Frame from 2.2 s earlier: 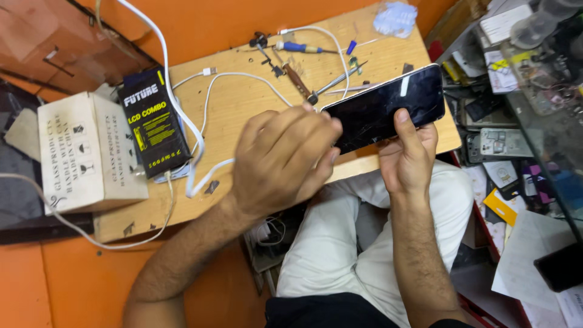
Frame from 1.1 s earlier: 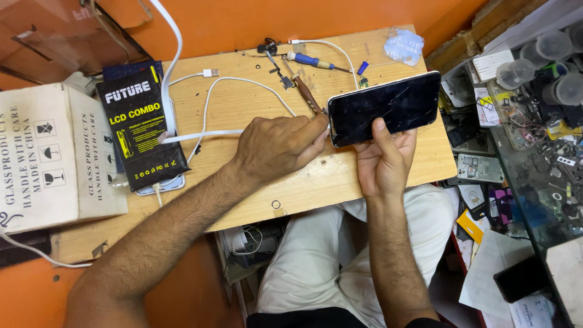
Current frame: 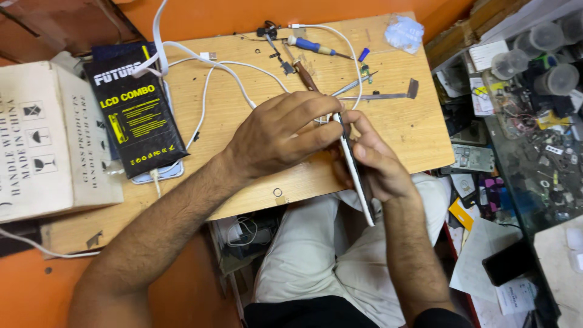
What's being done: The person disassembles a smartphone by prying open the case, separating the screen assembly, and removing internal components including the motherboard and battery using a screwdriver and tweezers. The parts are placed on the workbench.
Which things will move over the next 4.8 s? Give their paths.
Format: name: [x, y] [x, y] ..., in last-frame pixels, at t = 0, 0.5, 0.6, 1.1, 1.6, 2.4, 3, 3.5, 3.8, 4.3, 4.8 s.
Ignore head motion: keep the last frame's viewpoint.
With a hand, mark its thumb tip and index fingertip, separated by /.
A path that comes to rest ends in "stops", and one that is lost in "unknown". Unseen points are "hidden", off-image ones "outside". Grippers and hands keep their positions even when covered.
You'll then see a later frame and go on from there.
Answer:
smartphone with cracked black screen: [355, 169] [361, 163] [361, 164] [366, 175] [374, 172] [369, 167] [367, 165] [345, 160] [338, 156] [337, 153] [343, 139]
small dark flat pry tool: [413, 88] [413, 88] [413, 88] [413, 88] [417, 91] [421, 93] [403, 108] [351, 152] [348, 150] [348, 146] [347, 141]
left hand: [333, 136]/[339, 125] [328, 148]/[340, 139] [330, 149]/[342, 138] [329, 148]/[338, 139] [334, 176]/[339, 169] [331, 169]/[333, 155] [335, 172]/[331, 152] [338, 170]/[333, 149] [337, 169]/[335, 149] [334, 167]/[335, 146] [331, 157]/[337, 139]
right hand: [359, 146]/[339, 118] [352, 146]/[336, 119] [351, 145]/[336, 119] [351, 148]/[332, 126] [397, 70]/[397, 62] [411, 100]/[421, 85] [407, 117]/[412, 102] [361, 164]/[359, 149] [360, 167]/[356, 156] [356, 162]/[356, 153] [340, 161]/[339, 153]

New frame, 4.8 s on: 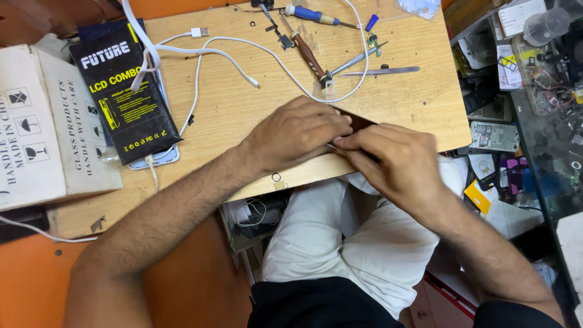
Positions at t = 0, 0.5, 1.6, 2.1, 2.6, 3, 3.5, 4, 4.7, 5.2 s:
smartphone with cracked black screen: [351, 125] [346, 131] [377, 126] [388, 130] [384, 121] [390, 118] [405, 115] [401, 119] [427, 133] [421, 137]
light blue phone back cover: hidden hidden [382, 135] [388, 138] [385, 126] [388, 123] [405, 121] [396, 129] hidden hidden
small dark flat pry tool: [354, 129] [354, 124] [390, 119] [404, 120] [423, 118] [430, 112] [484, 121] [477, 131] [483, 132] [491, 153]
left hand: [338, 144]/[345, 125] [343, 149]/[343, 125] [368, 137]/[353, 102] [375, 138]/[358, 106] [365, 129]/[352, 104] [366, 121]/[364, 98] [393, 124]/[381, 96] [397, 134]/[382, 104] [407, 135]/[414, 117] [408, 142]/[408, 121]
right hand: [347, 150]/[346, 141] [364, 136]/[362, 120] [386, 116]/[380, 103] [396, 118]/[392, 104] [416, 113]/[412, 98] [421, 111]/[423, 97] [460, 119]/[458, 118] [418, 130]/[442, 120] [434, 128]/[445, 118] [454, 136]/[463, 123]

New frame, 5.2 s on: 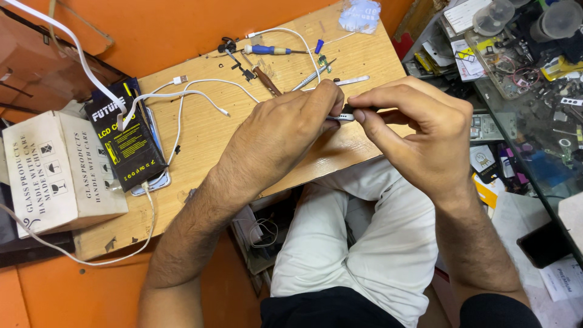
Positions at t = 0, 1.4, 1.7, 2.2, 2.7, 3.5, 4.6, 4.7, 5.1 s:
smartphone with cracked black screen: [341, 118] [327, 113] [308, 115] [267, 124] [253, 131] [281, 124] [293, 120] stops
light blue phone back cover: hidden hidden [311, 121] [280, 129] [255, 136] [283, 126] [295, 123] stops
small dark flat pry tool: [351, 109] [344, 103] [330, 110] [278, 114] [252, 120] [285, 112] [320, 98] [323, 99] [362, 59]
left hand: [334, 125]/[325, 107] [322, 118]/[311, 102] [300, 121]/[289, 104] [261, 131]/[244, 119] [268, 142]/[237, 125] [275, 134]/[256, 123] [274, 128]/[255, 115] stops
right hand: [360, 111]/[358, 98] [354, 108]/[355, 93] [337, 113]/[341, 101] [287, 117]/[281, 106] [259, 120]/[254, 112] [292, 112]/[287, 104] [329, 96]/[323, 87] [332, 98]/[326, 89] [366, 58]/[364, 47]

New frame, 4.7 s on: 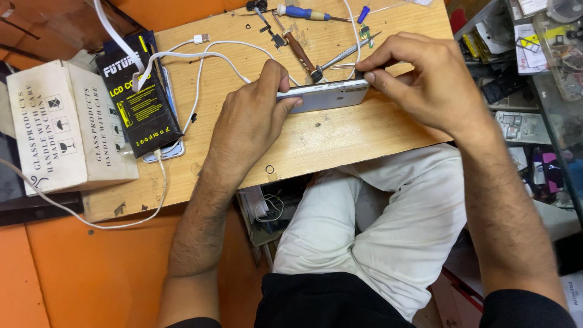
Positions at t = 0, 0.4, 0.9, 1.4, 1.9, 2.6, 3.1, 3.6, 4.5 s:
smartphone with cracked black screen: [324, 95] [326, 94] [366, 73] [374, 67] [382, 60] [361, 55] [359, 76] [375, 69] [409, 94]
light blue phone back cover: [326, 98] [326, 97] [360, 72] [365, 67] [369, 57] [350, 55] [344, 74] [340, 70] [308, 60]
small dark flat pry tool: [360, 74] [409, 29] [409, 32] stops
left hand: [300, 102]/[279, 85] [300, 100]/[281, 82] [317, 86]/[314, 83] [333, 119]/[350, 90] [329, 108]/[346, 85] [346, 120]/[340, 58] [346, 125]/[338, 55] [335, 112]/[324, 52] [301, 86]/[295, 46]
right hand: [372, 74]/[367, 63] [416, 29]/[417, 14] [377, 98]/[389, 32] [397, 64]/[372, 38] [372, 79]/[401, 30] [348, 92]/[384, 19] [350, 107]/[367, 35] [385, 89]/[382, 40] [417, 102]/[413, 60]

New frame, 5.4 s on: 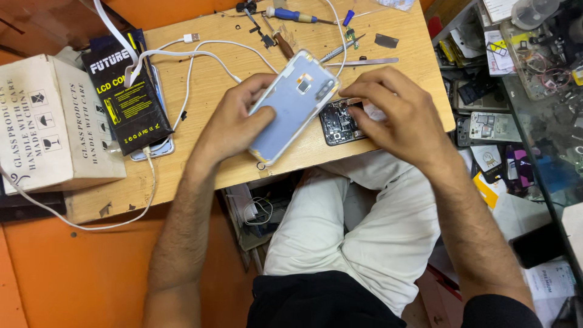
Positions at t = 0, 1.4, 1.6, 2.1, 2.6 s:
smartphone with cracked black screen: [351, 121] [346, 101] stops
light blue phone back cover: [291, 107] [273, 125] stops
thin white USB cable: [241, 46] [241, 46] [241, 46] [245, 69] [262, 50]
blue-handled screwdriver: [295, 15] [295, 15] [295, 15] [279, 22] outside
brown-handled screwdriver: [284, 46] [284, 46] [269, 44] [285, 13] hidden
left hand: [269, 112]/[280, 85] [239, 60]/[235, 55] [209, 47]/[203, 35] [242, 64]/[241, 51] [236, 44]/[235, 35]
right hand: [354, 114]/[349, 93] [318, 66]/[321, 54] [275, 57]/[284, 46] [291, 25]/[289, 5] outside

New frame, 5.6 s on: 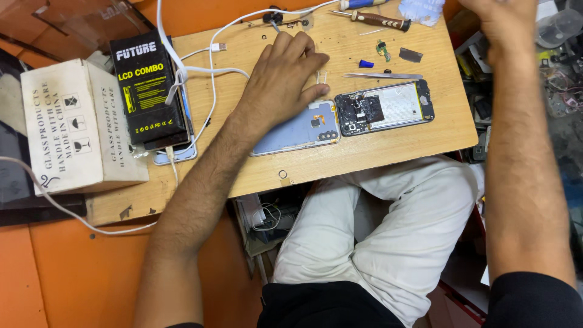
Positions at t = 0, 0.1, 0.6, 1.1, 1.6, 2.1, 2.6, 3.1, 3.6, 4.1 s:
smartphone with cracked black screen: [384, 108] [384, 108] [384, 108] [384, 108] [375, 115] [369, 119] stops
light blue phone back cover: [299, 130] [299, 130] [299, 130] [299, 130] [299, 130] [298, 119] [289, 113] [301, 105] stops
slim silver screwdriver: hidden [512, 3] [450, 81] [451, 84] [404, 107] [423, 66] [397, 58] [383, 64] [369, 73] [374, 64]
small white SIM tray: [322, 79] [321, 77] [324, 81] [339, 85] [326, 135] hidden hidden hidden hidden hidden
left hand: [328, 93]/[322, 61] [325, 94]/[319, 68] [320, 93]/[304, 74] [306, 88]/[297, 84] [293, 140]/[289, 126] [312, 135]/[304, 102] [342, 138]/[332, 87] [332, 134]/[325, 81] [325, 132]/[323, 83] [326, 114]/[319, 72]

